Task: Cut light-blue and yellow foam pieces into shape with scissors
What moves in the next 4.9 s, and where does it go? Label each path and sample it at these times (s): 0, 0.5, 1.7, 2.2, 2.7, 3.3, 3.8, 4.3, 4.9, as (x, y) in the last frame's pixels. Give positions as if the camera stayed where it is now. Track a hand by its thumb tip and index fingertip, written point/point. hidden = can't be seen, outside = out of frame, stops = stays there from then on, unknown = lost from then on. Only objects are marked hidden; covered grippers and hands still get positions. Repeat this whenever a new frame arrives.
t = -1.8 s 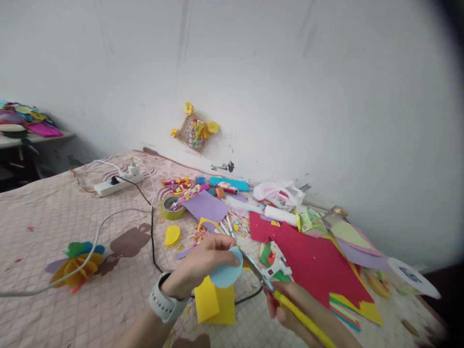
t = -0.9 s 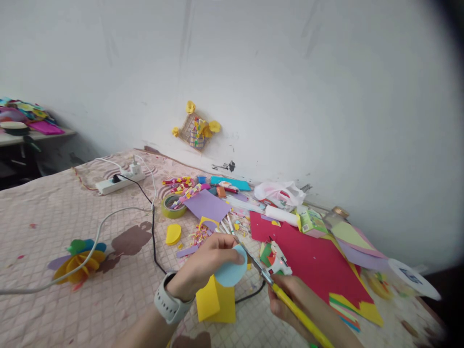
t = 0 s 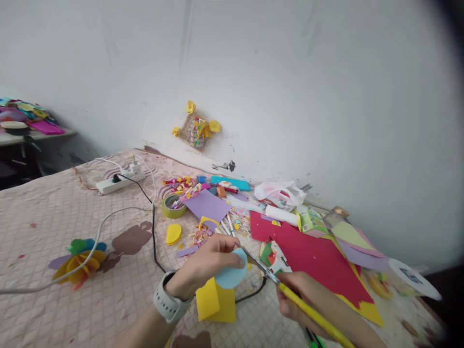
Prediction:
scissors with yellow and red handles: (277, 282) hidden (280, 264) (274, 292) (273, 289) (272, 285) stops
light-blue rounded template: (232, 271) (234, 264) (225, 250) (220, 253) (225, 259) (230, 267) stops
left hand: (246, 266)/(242, 266) (246, 258)/(235, 263) (236, 237)/(228, 247) (230, 236)/(222, 247) (237, 243)/(229, 254) (243, 249)/(232, 260) stops

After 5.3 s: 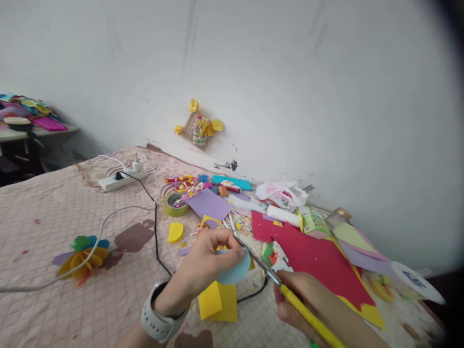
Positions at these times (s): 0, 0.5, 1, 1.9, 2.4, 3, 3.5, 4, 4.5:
scissors with yellow and red handles: (279, 284) (283, 285) (291, 272) (291, 242) (277, 245) (245, 271) (247, 274) (270, 276) (270, 276)
light-blue rounded template: (235, 267) (236, 267) (240, 266) (262, 243) (251, 251) (236, 289) stops
folded yellow rectangle: (210, 300) (210, 300) (210, 300) (210, 300) (210, 300) (218, 285) (246, 243) (262, 248) (261, 253)
yellow rounded petal piece: hidden hidden hidden (184, 218) (175, 232) stops
left hand: (249, 252)/(236, 260) (249, 252)/(237, 260) (251, 251)/(240, 259) (187, 215)/(185, 218) (180, 220)/(174, 222) (219, 271)/(218, 271) (235, 234)/(231, 239) (248, 241)/(244, 237) (258, 250)/(252, 253)
right hand: (274, 307)/(282, 308) (275, 308)/(289, 308) (276, 285)/(287, 295) (266, 241)/(269, 248) (254, 246)/(259, 252) (235, 279)/(236, 275) (242, 270)/(248, 279) (266, 249)/(263, 243) (268, 247)/(266, 258)

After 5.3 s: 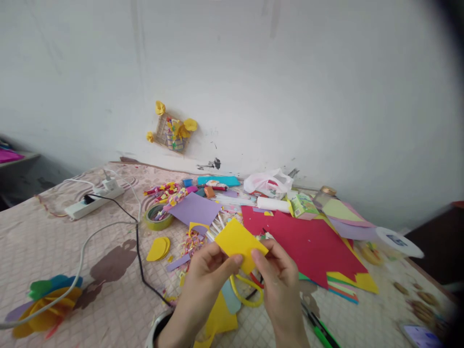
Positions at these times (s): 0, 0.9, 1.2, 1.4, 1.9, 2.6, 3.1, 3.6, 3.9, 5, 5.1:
light-blue rounded template: (231, 296) (231, 296) (231, 296) (231, 296) (231, 296) (231, 296) (231, 296) (219, 295) (226, 255) (246, 255) (244, 256)
folded yellow rectangle: (240, 246) (243, 262) (265, 260) (249, 262) (238, 267) (240, 279) (205, 236) (205, 235) (216, 246) (250, 249) (248, 249)
left hand: (246, 258)/(243, 253) (235, 252)/(233, 263) (227, 250)/(225, 261) (230, 249)/(231, 249) (226, 257)/(227, 267) (214, 248)/(216, 251) (200, 229)/(200, 232) (201, 228)/(203, 229) (217, 239)/(220, 245) (241, 260)/(240, 254) (238, 256)/(237, 251)
right hand: (253, 248)/(253, 254) (238, 259)/(239, 259) (268, 244)/(271, 250) (258, 246)/(261, 255) (264, 246)/(268, 253) (252, 256)/(254, 263) (231, 293)/(226, 282) (227, 284)/(226, 283) (234, 242)/(234, 244) (246, 245)/(244, 246) (244, 246)/(242, 246)

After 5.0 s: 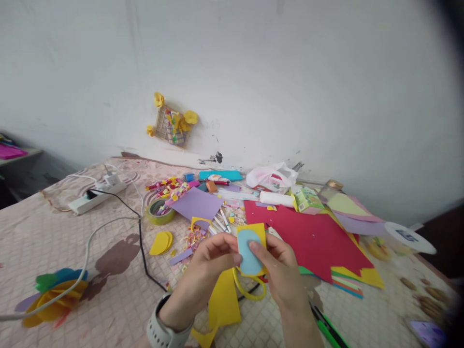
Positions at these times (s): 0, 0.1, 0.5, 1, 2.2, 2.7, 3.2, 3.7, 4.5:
scissors with yellow and red handles: (248, 284) (248, 284) (248, 284) (248, 284) (248, 284) (248, 284) (248, 284) (248, 284) (241, 269)
light-blue rounded template: (249, 252) (246, 253) (241, 255) (245, 255) (250, 251) (239, 257) (243, 249) (234, 258) (193, 228)
folded yellow rectangle: (253, 246) (251, 246) (247, 248) (250, 248) (256, 246) (246, 252) (250, 245) (236, 249) (191, 220)
left hand: (243, 257)/(242, 251) (240, 252)/(239, 248) (235, 243)/(232, 247) (237, 248)/(235, 249) (242, 257)/(240, 259) (231, 240)/(232, 247) (242, 249)/(234, 258) (241, 265)/(239, 258) (208, 226)/(205, 223)
right hand: (249, 241)/(247, 242) (247, 242)/(244, 242) (243, 243)/(242, 239) (246, 240)/(245, 241) (253, 239)/(252, 237) (242, 247)/(239, 237) (244, 242)/(244, 240) (242, 255)/(244, 262) (250, 272)/(248, 269)

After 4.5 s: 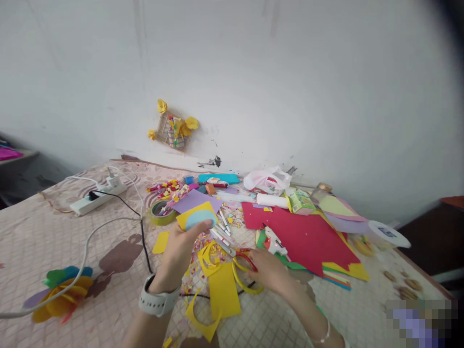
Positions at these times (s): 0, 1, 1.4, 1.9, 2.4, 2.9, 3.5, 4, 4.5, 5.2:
scissors with yellow and red handles: (241, 265) (224, 249) (271, 238) (267, 237) (263, 238) (258, 240) (280, 235) (275, 234) stops
light-blue rounded template: (201, 221) (199, 223) (229, 238) (231, 238) (197, 223) (215, 229) (240, 240) stops
folded yellow rectangle: (196, 217) (192, 219) (226, 233) (227, 234) (192, 219) (211, 224) (237, 235) stops
left hand: (212, 222)/(210, 219) (209, 221)/(207, 221) (242, 237)/(241, 239) (244, 239)/(240, 240) (208, 221)/(206, 220) (227, 230)/(222, 232) (244, 239)/(245, 239) stops
right hand: (249, 267)/(247, 264) (214, 262)/(216, 252) (247, 239)/(255, 238) (245, 238)/(254, 238) unknown

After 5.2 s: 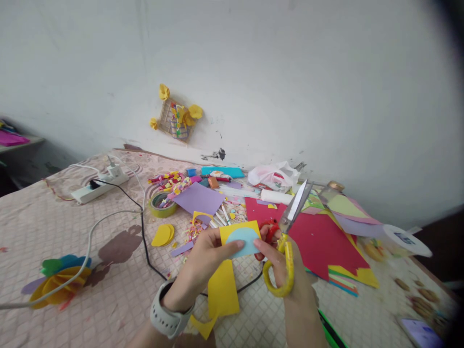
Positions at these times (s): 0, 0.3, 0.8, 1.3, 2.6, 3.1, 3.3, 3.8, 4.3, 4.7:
scissors with yellow and red handles: (282, 238) (282, 238) (282, 238) (282, 238) (233, 259) (236, 260) (237, 260) (240, 261) stops
light-blue rounded template: (242, 242) (242, 242) (242, 242) (242, 242) (206, 239) (208, 243) (209, 243) stops
folded yellow rectangle: (240, 236) (240, 236) (240, 236) (240, 236) (202, 231) (204, 234) (205, 235) stops
left hand: (247, 244)/(247, 243) (248, 244)/(247, 243) (247, 243)/(247, 242) (248, 243)/(248, 242) (219, 230)/(213, 231) (220, 232)/(214, 233) (222, 233)/(216, 233) stops
right hand: (254, 239)/(260, 238) (254, 238)/(261, 238) (254, 239)/(262, 240) (254, 240)/(261, 239) (219, 292)/(222, 259) unknown

